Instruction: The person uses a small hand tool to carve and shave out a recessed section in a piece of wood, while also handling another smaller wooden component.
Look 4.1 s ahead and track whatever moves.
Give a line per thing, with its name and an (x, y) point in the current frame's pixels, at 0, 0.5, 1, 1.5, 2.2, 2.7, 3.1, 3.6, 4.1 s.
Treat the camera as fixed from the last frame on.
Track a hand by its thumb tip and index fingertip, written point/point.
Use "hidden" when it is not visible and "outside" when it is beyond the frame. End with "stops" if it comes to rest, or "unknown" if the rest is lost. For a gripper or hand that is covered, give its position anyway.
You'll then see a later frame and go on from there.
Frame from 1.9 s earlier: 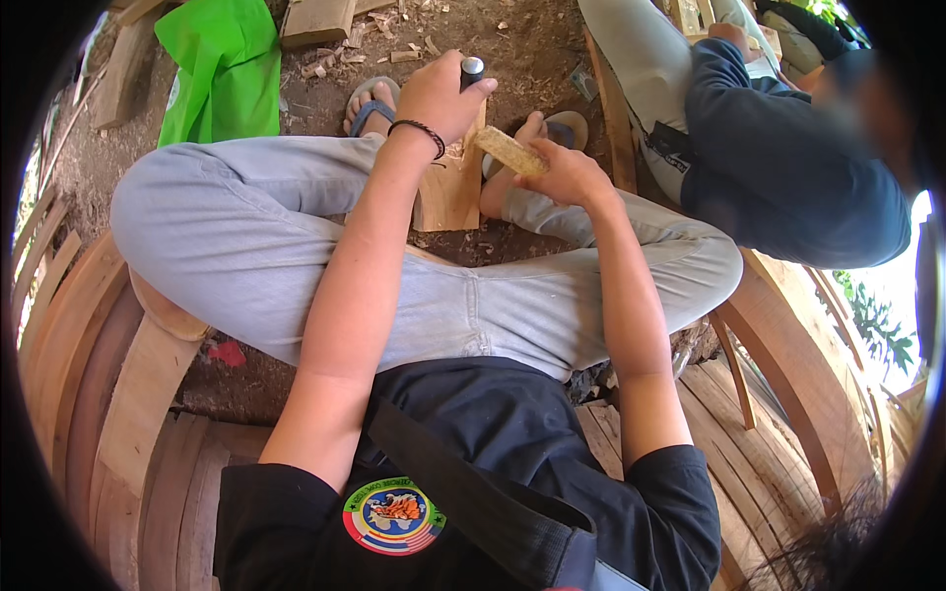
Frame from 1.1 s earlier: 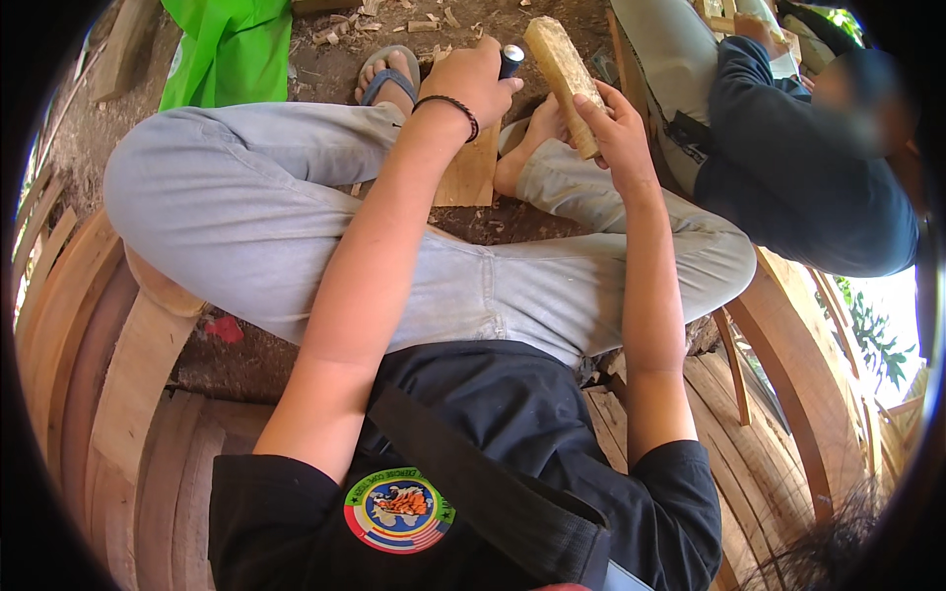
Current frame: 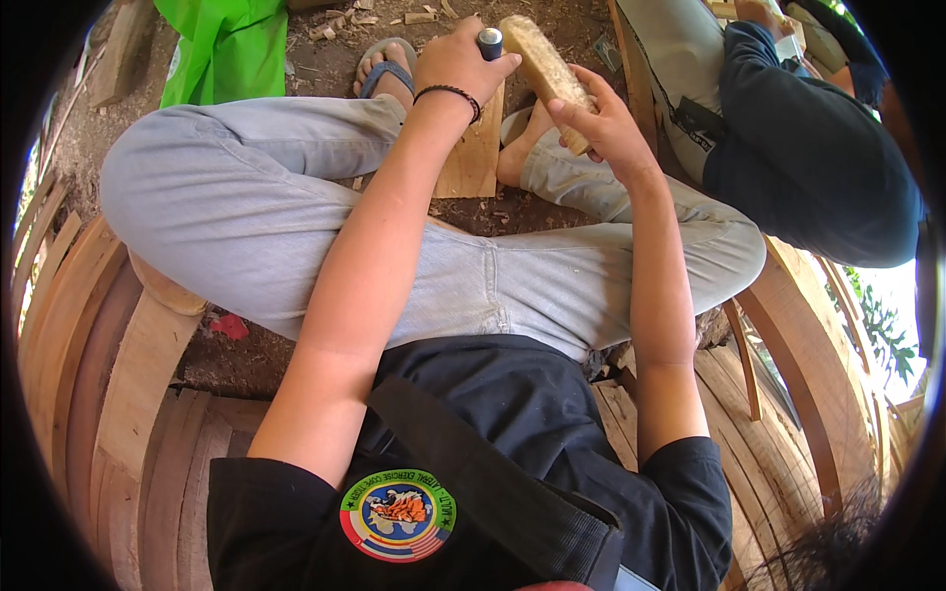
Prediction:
blue-handled chisel: (489, 44) (494, 52) (475, 47) (447, 44) (458, 45) (486, 59) (472, 58) (429, 72) (445, 62)
wooden mallet stick: (551, 80) (553, 86) (546, 85) (547, 86) (551, 88) (545, 68) (558, 59) (575, 92) (576, 95)
left hand: (519, 61)/(479, 46) (499, 73)/(480, 61) (482, 67)/(458, 57) (466, 58)/(441, 63) (469, 59)/(448, 44) (499, 78)/(484, 55) (480, 59)/(459, 41) (424, 40)/(413, 46) (450, 56)/(421, 44)
right hand: (547, 104)/(569, 76) (546, 108)/(570, 80) (542, 108)/(566, 76) (543, 108)/(565, 77) (551, 105)/(569, 78) (547, 83)/(562, 36) (558, 96)/(560, 58) (583, 84)/(567, 74) (577, 86)/(570, 60)

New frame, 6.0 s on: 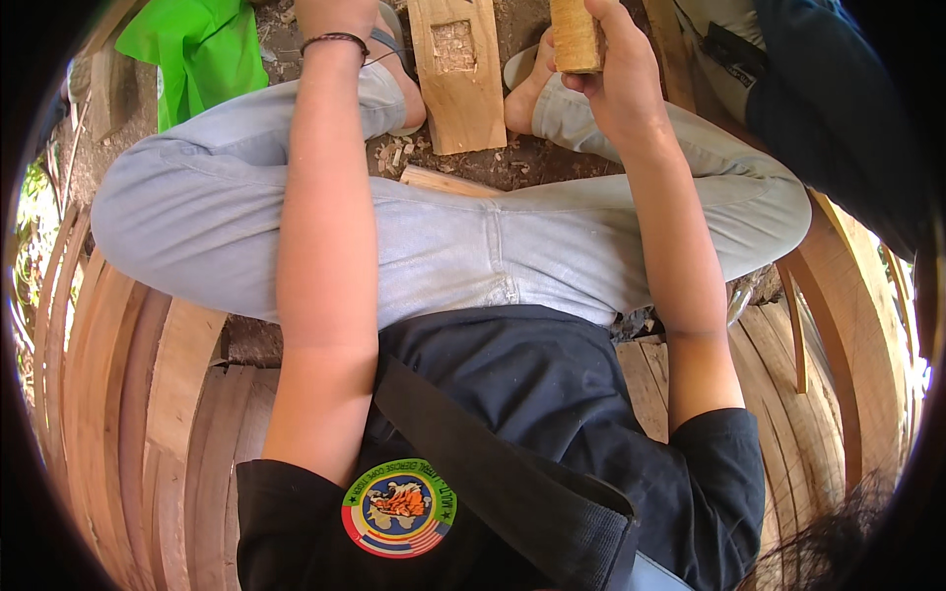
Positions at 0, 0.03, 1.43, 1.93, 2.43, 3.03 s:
wooden mallet stick: (575, 30) (573, 31) (539, 44) (535, 41) hidden hidden
right hand: outside/(565, 11) (593, 0)/(560, 13) (540, 10)/(515, 15) (523, 18)/(512, 23) unknown

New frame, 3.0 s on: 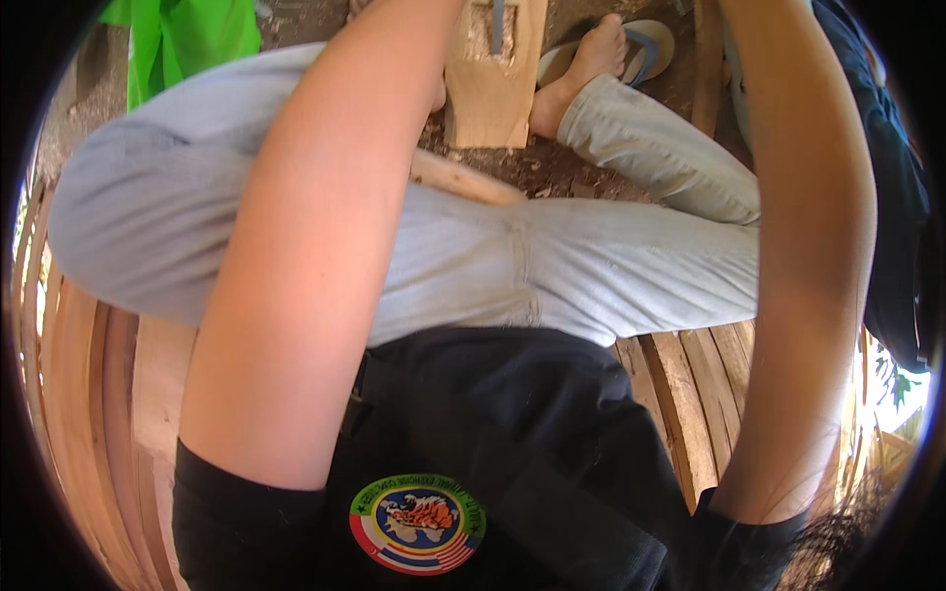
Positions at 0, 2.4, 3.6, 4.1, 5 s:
blue-handled chisel: (497, 22) (500, 26) outside (239, 63) (360, 17)
wooden mallet stick: hidden hidden (580, 3) outside outside

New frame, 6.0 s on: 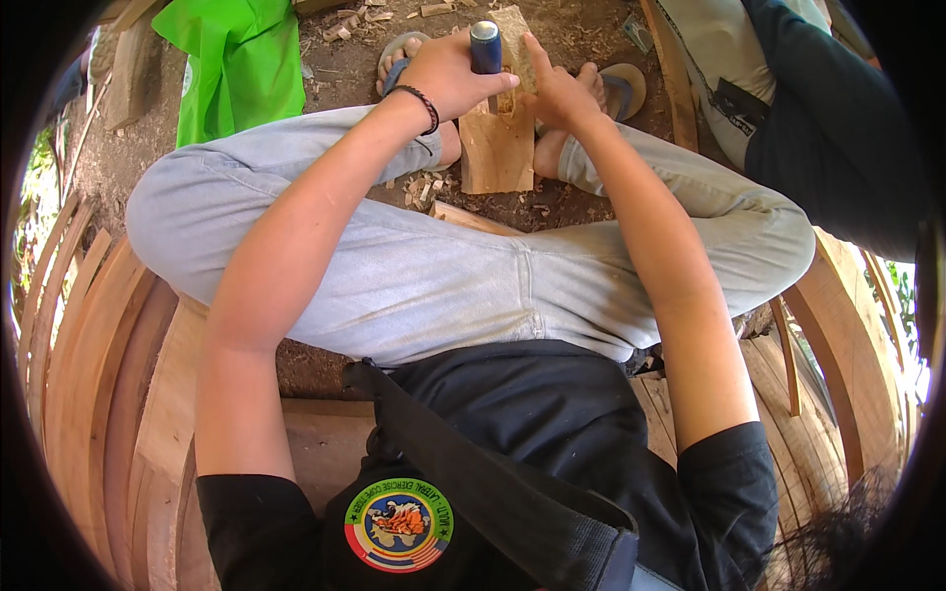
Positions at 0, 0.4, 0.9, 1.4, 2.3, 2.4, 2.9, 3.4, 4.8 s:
blue-handled chisel: (486, 53) (492, 67) (495, 70) (531, 78) (532, 77) (515, 72) (440, 53) (498, 51) (520, 55)
wooden mallet stick: (517, 49) (515, 46) (515, 42) (567, 29) (667, 69) (526, 74) (612, 72) (584, 79) (579, 82)
left hand: (517, 82)/(486, 73) (524, 95)/(492, 76) (523, 101)/(490, 81) (540, 97)/(518, 76) (540, 97)/(518, 79) (537, 93)/(523, 69) (462, 45)/(434, 56) (521, 66)/(493, 59) (530, 72)/(513, 58)
right hand: (523, 98)/(526, 38) (518, 100)/(522, 40) (521, 101)/(524, 42) (573, 27)/(573, 4) (595, 129)/(608, 37) (581, 163)/(566, 82) (615, 87)/(637, 35) (585, 98)/(599, 44) (577, 101)/(591, 45)

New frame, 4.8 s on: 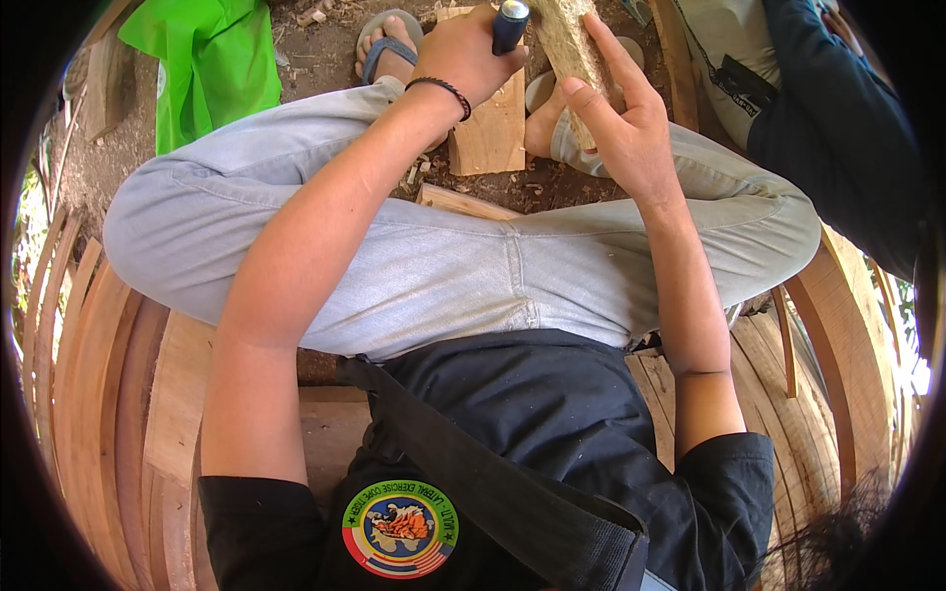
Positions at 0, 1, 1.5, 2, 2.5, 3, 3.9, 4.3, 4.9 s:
blue-handled chisel: (507, 31) (422, 48) (468, 49) (474, 35) (491, 27) (505, 32) (442, 30) (503, 37) (461, 24)
wooden mallet stick: (572, 62) (661, 60) (603, 58) (596, 57) (601, 65) (609, 41) (642, 72) (724, 89) (616, 70)
left hand: (519, 48)/(499, 34) (395, 5)/(368, 28) (478, 21)/(435, 24) (496, 24)/(455, 10) (516, 32)/(484, 16) (528, 50)/(513, 24) (449, 19)/(422, 31) (526, 51)/(501, 29) (490, 38)/(458, 32)
right hand: (570, 83)/(586, 20) (663, 40)/(685, 6) (588, 63)/(610, 3) (590, 68)/(613, 7) (602, 73)/(618, 11) (625, 77)/outside (657, 65)/(637, 43) (688, 78)/(687, 16) (624, 78)/(630, 35)

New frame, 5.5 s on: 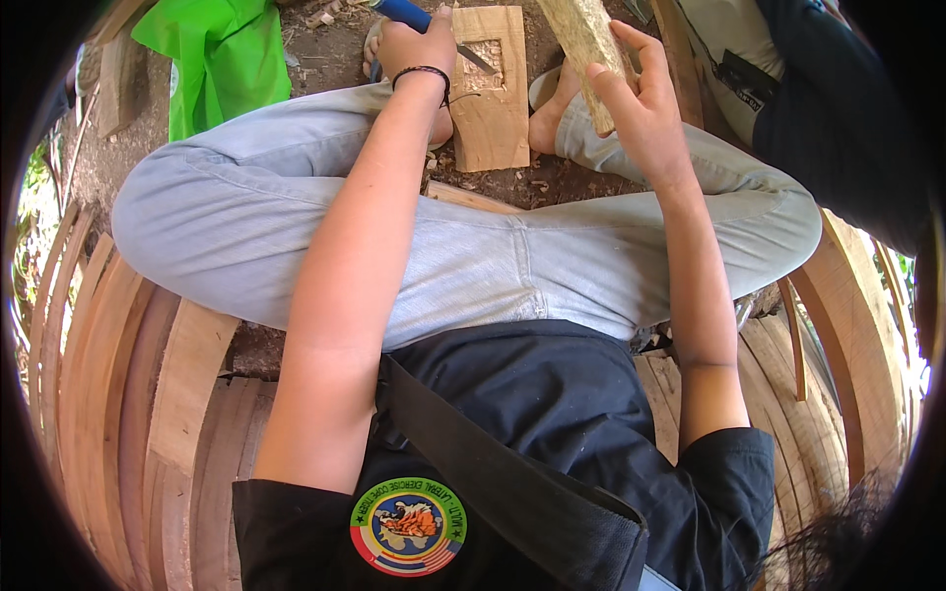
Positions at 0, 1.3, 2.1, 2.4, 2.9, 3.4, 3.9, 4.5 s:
blue-handled chisel: (426, 24) (499, 59) (504, 56) (492, 47) (468, 35) (484, 44) (490, 46) (489, 49)
wooden mallet stick: (587, 52) (553, 76) (545, 80) stops
left hand: (442, 11)/(411, 23) (483, 80)/(479, 68) (488, 77)/(485, 67) (485, 70)/(473, 53) (486, 68)/(489, 46) (491, 87)/(492, 70) (492, 91)/(487, 80) (486, 86)/(473, 76)
right hand: (593, 64)/(608, 27) (564, 112)/(571, 69) (561, 127)/(570, 82) stops

